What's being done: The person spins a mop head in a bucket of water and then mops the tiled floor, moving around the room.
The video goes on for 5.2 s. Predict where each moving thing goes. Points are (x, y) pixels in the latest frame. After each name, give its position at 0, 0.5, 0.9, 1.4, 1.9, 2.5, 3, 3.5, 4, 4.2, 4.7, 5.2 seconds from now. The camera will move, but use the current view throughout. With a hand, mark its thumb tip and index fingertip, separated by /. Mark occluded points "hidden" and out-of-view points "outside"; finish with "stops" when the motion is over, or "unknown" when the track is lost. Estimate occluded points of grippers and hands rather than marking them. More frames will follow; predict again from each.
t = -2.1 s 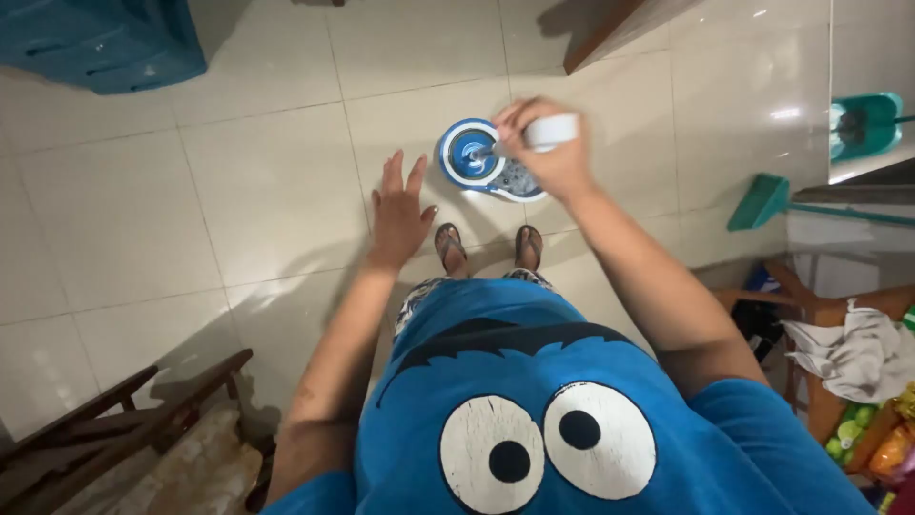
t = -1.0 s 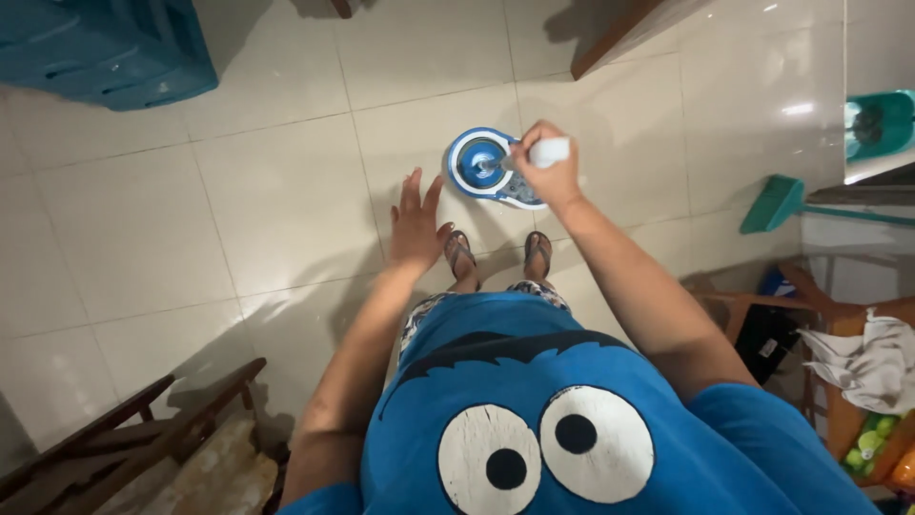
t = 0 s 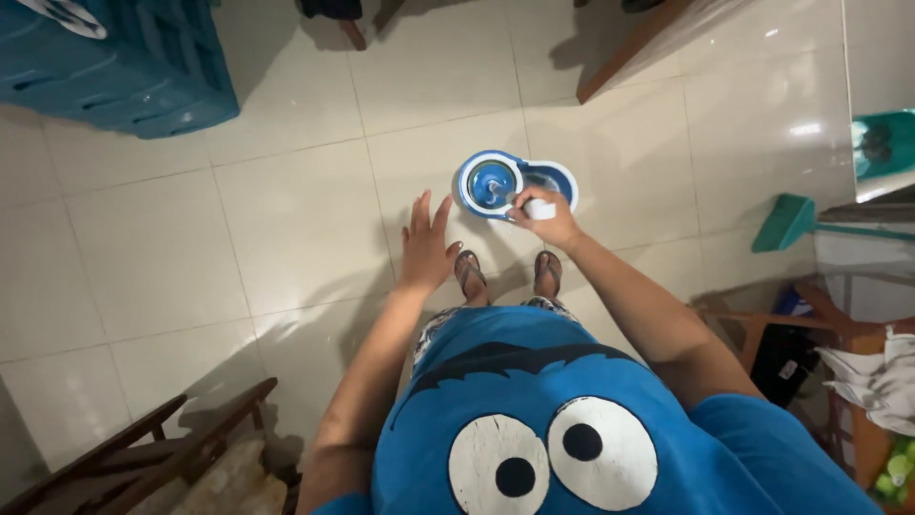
spin mop with blue head: (515, 200) (520, 187) (513, 199) (514, 202) (514, 184) (511, 195) (522, 177) (514, 180) (520, 192) (512, 205) (517, 196) (516, 184)
left hand: (459, 246)/(449, 197) (465, 237)/(456, 183) (457, 246)/(446, 196) (461, 243)/(452, 193) (464, 236)/(455, 184) (478, 246)/(469, 195) (466, 246)/(454, 197) (463, 250)/(453, 199) (474, 236)/(470, 183) (466, 240)/(460, 188) (464, 248)/(456, 194) (458, 240)/(450, 188)
right hand: (507, 213)/(517, 209) (519, 178)/(533, 184) (505, 212)/(518, 209) (503, 207)/(518, 208) (513, 180)/(529, 178) (504, 198)/(517, 197) (521, 160)/(538, 165) (507, 182)/(521, 181) (520, 194)/(535, 196) (506, 220)/(517, 215) (513, 191)/(528, 193) (510, 171)/(528, 174)

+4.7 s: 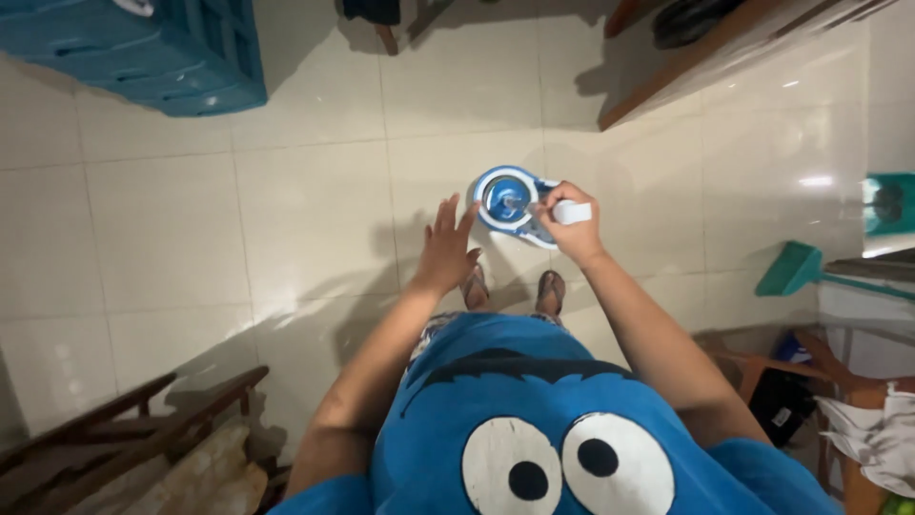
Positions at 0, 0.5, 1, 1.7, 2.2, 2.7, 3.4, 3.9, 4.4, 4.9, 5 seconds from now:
spin mop with blue head: (536, 209) (540, 196) (530, 215) (526, 206) (542, 212) (610, 241) (669, 277) (713, 285) (768, 297) (850, 300) outside
blue and white mop bucket: (526, 207) (526, 207) (526, 207) (526, 207) (526, 207) (566, 206) (605, 225) (645, 238) (687, 253) (716, 263) (716, 263)
left hand: (478, 254)/(476, 201) (473, 246)/(471, 194) (482, 258)/(479, 208) (479, 254)/(476, 203) (568, 236)/(570, 192) (655, 253)/(657, 246) (710, 289)/(708, 283) (761, 306)/(759, 296) (821, 331)/(814, 308) (834, 332)/(888, 265) (802, 307)/(839, 246)
right hand: (533, 203)/(548, 207) (535, 183)/(553, 188) (527, 222)/(538, 219) (519, 208)/(530, 209) (531, 228)/(530, 212) (589, 264)/(584, 244) (653, 305)/(644, 282) (684, 301)/(675, 283) (729, 304)/(729, 278) (862, 287)/(879, 291) outside

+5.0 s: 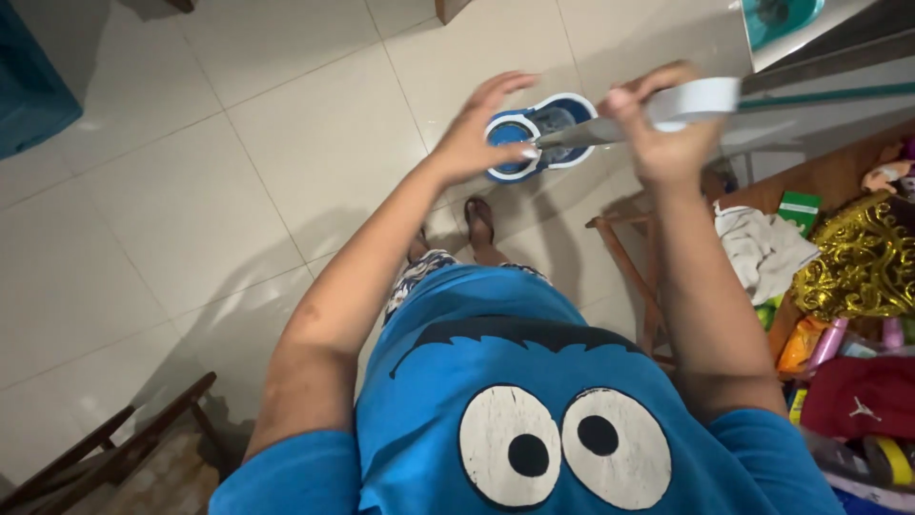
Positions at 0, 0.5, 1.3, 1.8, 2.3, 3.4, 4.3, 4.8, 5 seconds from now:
spin mop with blue head: (600, 130) (576, 124) (586, 131) (636, 119) (569, 140) (581, 143) (577, 138) (594, 142) (570, 149)
left hand: (530, 166)/(536, 86) (469, 193)/(462, 154) (443, 180)/(433, 140) (493, 192)/(493, 147) (493, 200)/(491, 156) (503, 184)/(502, 130) (499, 187)/(499, 136) (514, 187)/(518, 134) (511, 184)/(512, 130)
right hand: (605, 100)/(626, 103) (591, 103)/(604, 112) (600, 113)/(613, 119) (655, 95)/(678, 94) (563, 137)/(576, 136) (595, 126)/(607, 130) (563, 138)/(575, 136) (570, 136)/(582, 137) (548, 149)/(560, 150)

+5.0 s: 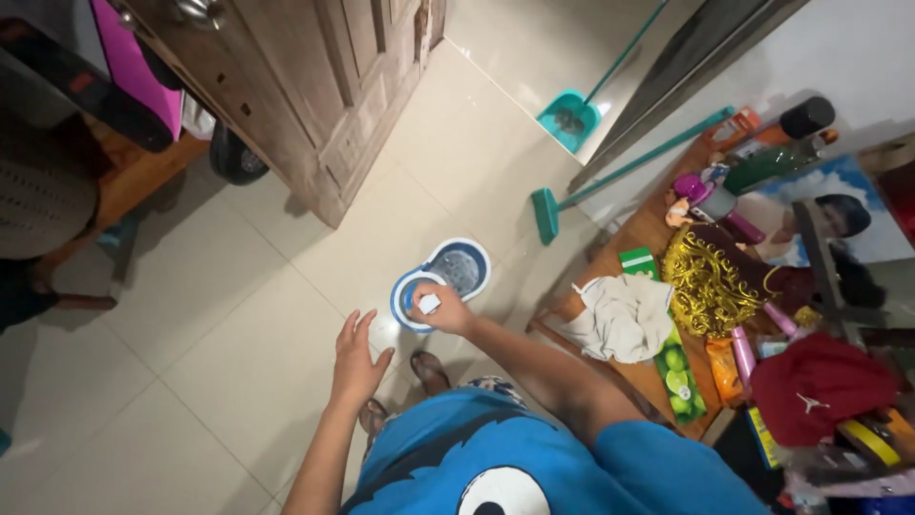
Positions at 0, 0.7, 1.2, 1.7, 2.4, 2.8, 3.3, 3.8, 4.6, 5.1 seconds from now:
spin mop with blue head: (426, 303) (431, 305) (428, 295) (418, 289) (423, 301) (430, 314) (436, 287) (426, 308) (406, 311) (302, 362)
left hand: (392, 351)/(373, 310) (385, 362)/(365, 322) (385, 370)/(365, 329) (382, 369)/(362, 328) (386, 373)/(365, 333) (395, 375)/(376, 335) (393, 364)/(360, 315) (390, 372)/(365, 327) (393, 383)/(362, 342) (368, 399)/(321, 364)
right hand: (408, 311)/(419, 308) (423, 317)/(429, 312) (411, 298)/(423, 299) (391, 302)/(407, 299) (400, 315)/(413, 308) (419, 323)/(429, 322) (414, 291)/(431, 295) (411, 320)/(422, 314) (392, 328)/(400, 319) (274, 384)/(288, 369)

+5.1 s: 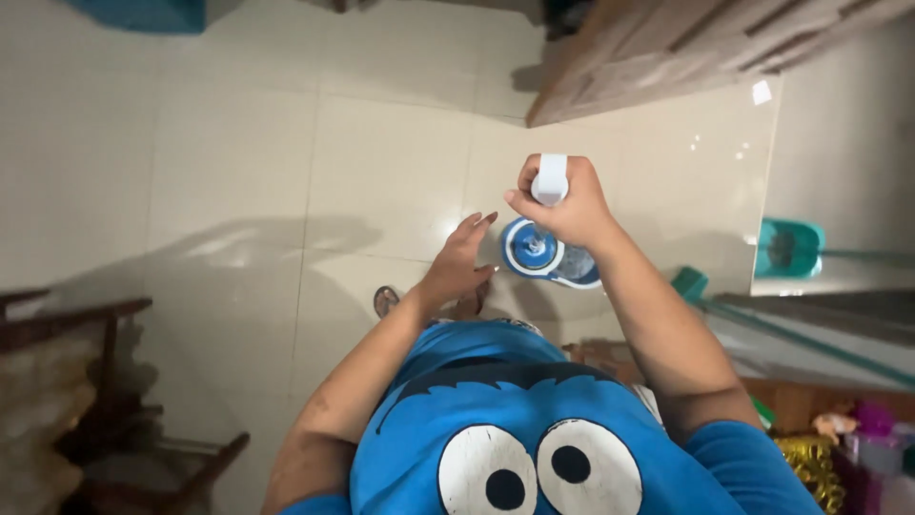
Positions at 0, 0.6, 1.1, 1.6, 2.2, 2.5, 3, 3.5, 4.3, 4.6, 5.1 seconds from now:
spin mop with blue head: (545, 205) (308, 275) (213, 256) (224, 245) (331, 246) (395, 241) (393, 253) (387, 243) (301, 250) (275, 263) (321, 329)
left hand: (491, 271)/(493, 213) (371, 294)/(351, 242) (290, 346)/(265, 308) (291, 347)/(267, 310) (339, 331)/(311, 297) (400, 320)/(369, 287) (416, 328)/(385, 300) (413, 342)/(381, 319) (347, 410)/(316, 390) (294, 442)/(261, 421) (248, 439)/(219, 414)
right hand: (510, 197)/(530, 197) (287, 260)/(300, 253) (207, 241)/(218, 233) (253, 223)/(249, 205) (406, 225)/(402, 210) (476, 232)/(473, 220) (475, 269)/(465, 250) (470, 256)/(455, 235) (368, 259)/(359, 244) (359, 291)/(342, 268) (404, 364)/(393, 338)

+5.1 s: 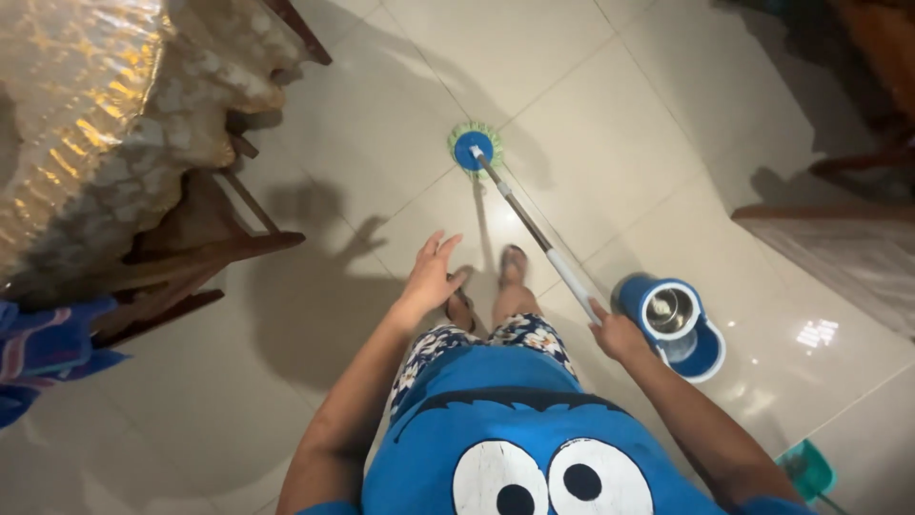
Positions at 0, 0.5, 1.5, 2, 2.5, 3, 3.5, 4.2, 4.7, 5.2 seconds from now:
spin mop with blue head: (538, 236) (470, 77) (426, 18) (489, 51) (552, 139) (561, 193) (573, 131) (605, 107) (540, 25) (565, 80)
left hand: (463, 276)/(459, 235) (425, 239)/(404, 204) (434, 205)/(404, 181) (441, 209)/(415, 179) (442, 212)/(435, 172) (414, 229)/(408, 189) (428, 196)/(423, 157) (512, 132)/(512, 90) (475, 123)/(470, 86) (458, 88)/(461, 49)
right hand: (591, 325)/(592, 296) (522, 139)/(516, 117) (493, 67)/(487, 50) (574, 117)/(562, 93) (597, 230)/(603, 204) (598, 304)/(600, 275) (594, 223)/(600, 200) (669, 211)/(658, 179) (586, 107)/(583, 94) (597, 184)/(601, 161)

